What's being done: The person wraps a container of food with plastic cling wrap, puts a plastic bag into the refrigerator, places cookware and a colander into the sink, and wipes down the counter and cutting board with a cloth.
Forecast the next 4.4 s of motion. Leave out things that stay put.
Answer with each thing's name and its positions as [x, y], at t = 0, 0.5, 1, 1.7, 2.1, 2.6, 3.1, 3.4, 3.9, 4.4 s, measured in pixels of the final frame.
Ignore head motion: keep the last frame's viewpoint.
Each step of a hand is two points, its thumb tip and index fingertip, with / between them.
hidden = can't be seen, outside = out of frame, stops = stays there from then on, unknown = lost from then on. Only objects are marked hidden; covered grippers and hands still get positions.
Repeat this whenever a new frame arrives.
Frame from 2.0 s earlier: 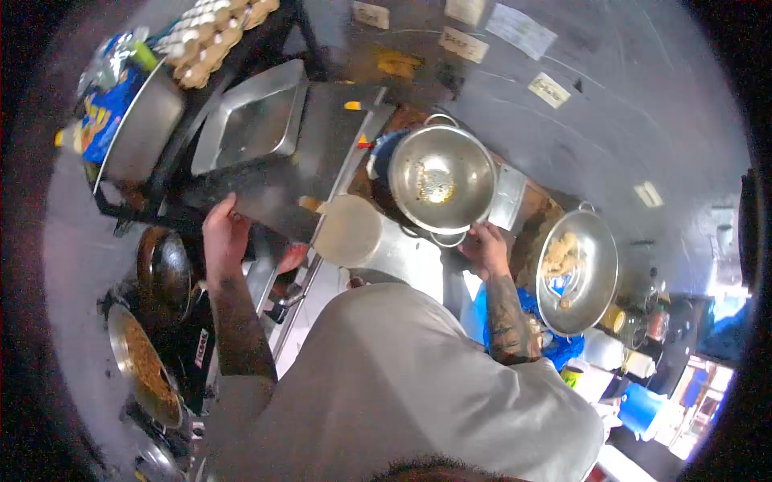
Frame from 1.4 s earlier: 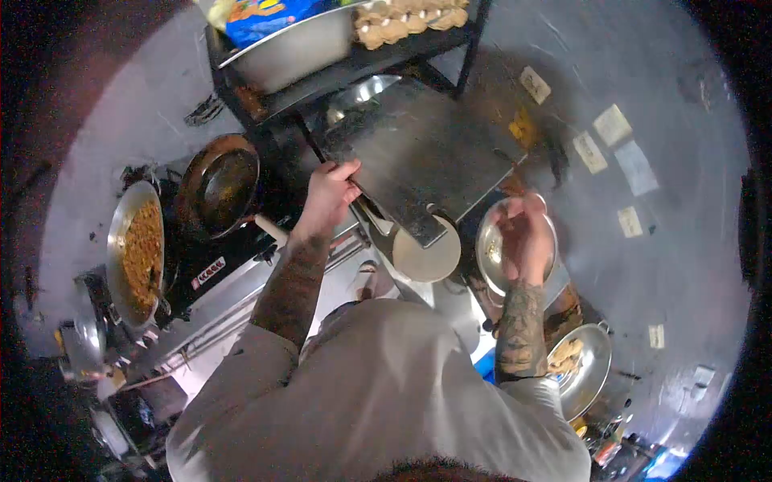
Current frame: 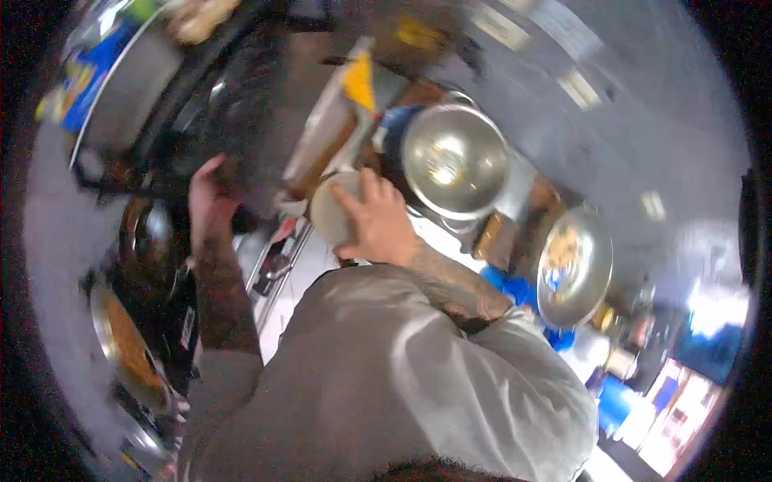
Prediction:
flat metal lid: [283, 114] [280, 118] [282, 133] [314, 212] [325, 217] [315, 206] [319, 199] [315, 238] outside outside
stack of deep steel pans: [323, 145] [323, 145] [298, 220] [367, 269] [373, 271] [365, 264] [370, 265] [333, 340] outside hidden
round plastic tub: [341, 210] [465, 266] [455, 275] [455, 275] [455, 275] [455, 275] [455, 275] [455, 275] hidden hidden
left hand: [230, 163]/[236, 158] [225, 164]/[243, 159] [229, 176]/[238, 173] [260, 253]/[274, 244] [265, 250]/[277, 241] [259, 247]/[268, 246] [247, 247]/[256, 237] [200, 309]/[204, 312] unknown
right hand: [348, 251]/[343, 185] [420, 272]/[431, 225] [337, 190]/[333, 177] [359, 281]/[361, 262] [419, 239]/[409, 224] [414, 205]/[396, 205] [427, 204]/[409, 194] [480, 227]/[452, 206] outside outside

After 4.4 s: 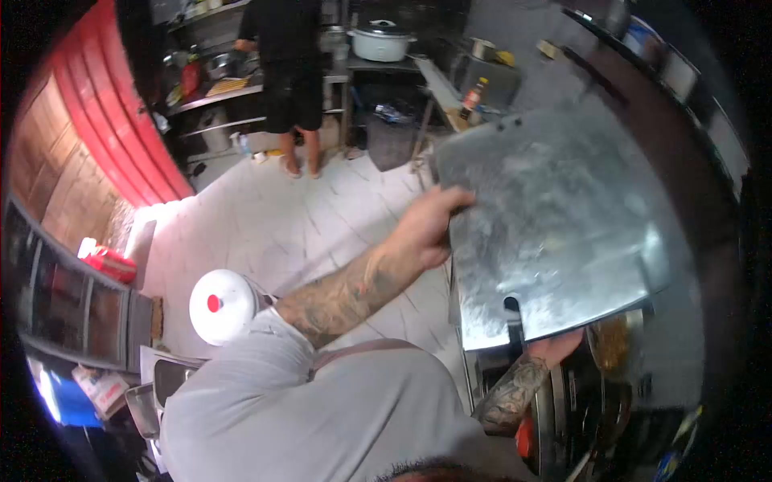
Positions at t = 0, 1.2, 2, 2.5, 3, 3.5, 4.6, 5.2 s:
flat metal lid: [549, 223] [199, 97] [200, 56] [207, 54] [196, 61] [168, 56] [192, 68] [188, 72]
stack of deep steel pans: hidden [228, 125] [214, 75] [231, 68] [222, 71] stops
left hand: [477, 198]/[490, 200] [180, 136]/[182, 136] [187, 73]/[190, 73] [199, 75]/[202, 77] [186, 81]/[189, 79] [163, 71]/[164, 71] [188, 91]/[190, 84] [194, 67]/[191, 65]
right hand: [574, 311]/[578, 300] [241, 108]/[237, 108] [229, 63]/[226, 64] [248, 63]/[247, 68] [235, 99]/[235, 103] [232, 139]/[235, 141] [218, 148]/[220, 150] [212, 142]/[214, 144]

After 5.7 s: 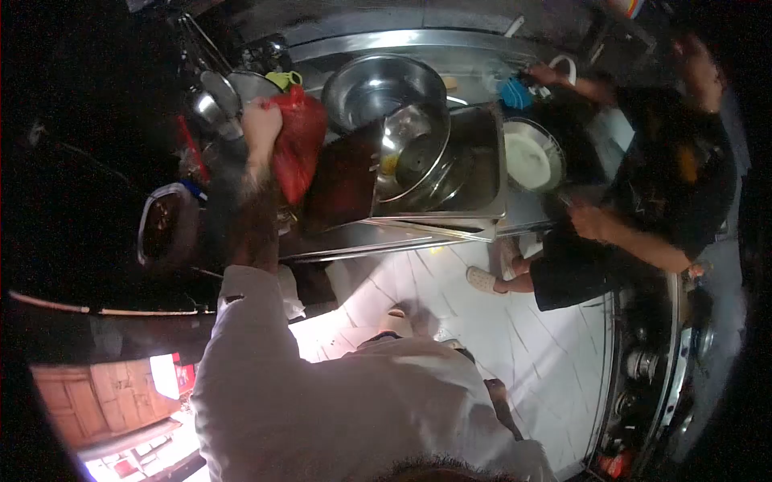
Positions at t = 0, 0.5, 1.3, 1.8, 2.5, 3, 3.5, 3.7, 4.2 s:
red plastic bag: [297, 140] [161, 267] outside outside hidden hidden outside outside outside
right hand: [486, 377]/[489, 377] [484, 313]/[485, 309] [354, 425]/[354, 418] [322, 473]/[321, 467] outside outside outside outside outside

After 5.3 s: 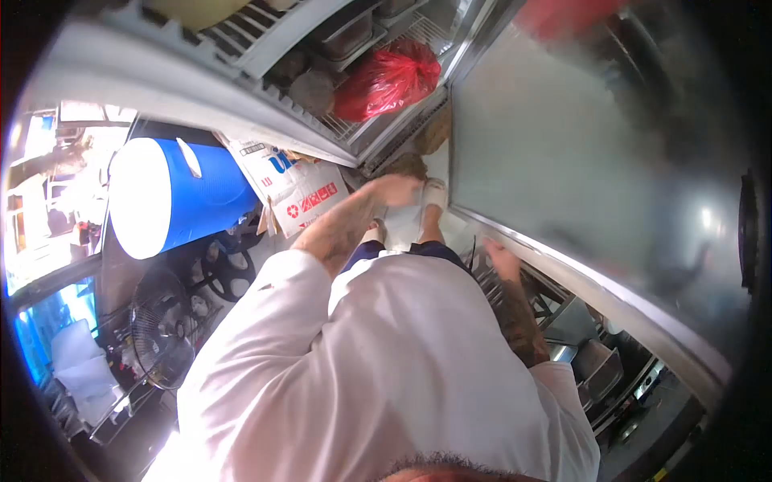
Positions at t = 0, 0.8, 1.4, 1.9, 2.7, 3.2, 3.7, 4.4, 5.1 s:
glass refrigerator door: [591, 157] [355, 2] [355, 2] [355, 2] [355, 2] [355, 2] [355, 2] [355, 2] hidden
left hand: [416, 201]/[419, 186] [364, 224]/[371, 218] [504, 126]/[500, 123] [609, 115]/[605, 114] [673, 206]/[671, 201] [680, 223]/[677, 220] [681, 276]/[678, 277] [649, 331]/[643, 333] [551, 470]/[547, 472]
right hand: [488, 240]/[497, 238] [484, 239]/[488, 232] [603, 224]/[601, 222] [633, 225]/[630, 227] [674, 309]/[672, 308] [661, 305]/[658, 306] [637, 293]/[635, 294] [616, 383]/[612, 382] [558, 449]/[555, 447]

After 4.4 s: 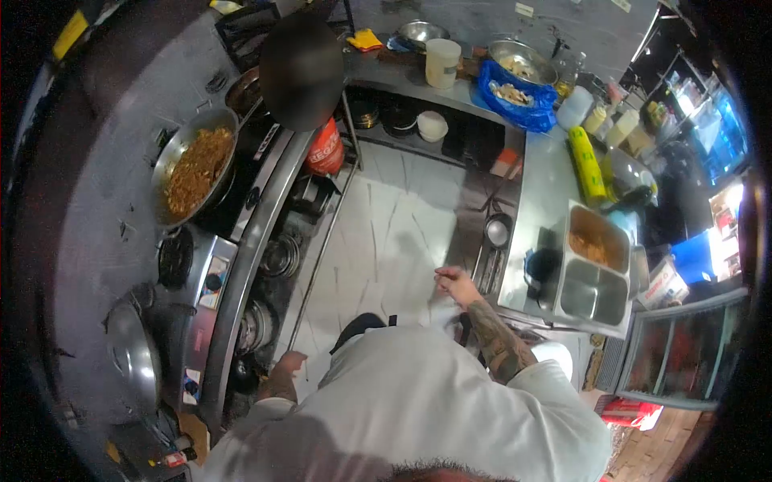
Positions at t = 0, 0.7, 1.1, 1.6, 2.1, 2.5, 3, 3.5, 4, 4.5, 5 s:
yellow oven mitt: [364, 41] [364, 41] [364, 41] [363, 38] [362, 39] [373, 25] [401, 39] [401, 39] [401, 39] hidden hidden
two-handled steel colander: [422, 35] [422, 35] [422, 35] [422, 35] [422, 35] [422, 35] [422, 35] [430, 32] outside [408, 11] [329, 56]
small rectangular steel tray: hidden hidden [307, 31] [299, 55] [311, 33] [323, 13] [323, 13] [323, 13] [323, 13] hidden hidden
left hand: [307, 370]/[311, 359] [409, 70]/[403, 64] [346, 34]/[347, 37] [293, 68]/[300, 70] [290, 62]/[295, 59] [352, 42]/[350, 39] [356, 55]/[356, 55] [362, 61]/[360, 61] [410, 46]/[408, 41] [383, 86]/[377, 85] [406, 289]/[404, 302]
right hand: [440, 278]/[438, 274] [430, 116]/[429, 118] [374, 42]/[375, 46] [357, 35]/[362, 29] [366, 35]/[361, 33] [389, 14]/[381, 14] [430, 21]/[428, 17] [453, 29]/[454, 29] outside outside [338, 29]/[325, 34]

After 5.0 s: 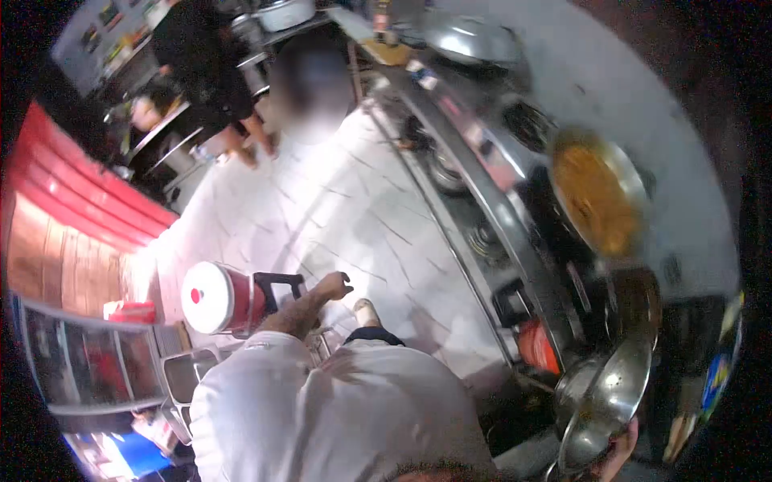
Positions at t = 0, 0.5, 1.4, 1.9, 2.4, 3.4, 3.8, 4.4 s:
two-handled steel colander: [603, 404] [384, 115] [138, 115] [128, 74] [139, 70] [134, 86] [142, 100] [136, 105]
left hand: [354, 290]/[349, 280] [267, 193]/[265, 193] [187, 218]/[190, 223] [144, 182]/[146, 186] [132, 107]/[130, 105] [122, 99]/[122, 96] [128, 104]/[128, 101] [131, 110]/[133, 107]
right hand: [617, 433]/[627, 415] [413, 117]/[418, 109] [152, 98]/[152, 98] [133, 60]/[134, 56] [140, 56]/[141, 54] [139, 70]/[140, 66] [148, 81]/[151, 80] [147, 87]/[151, 82]

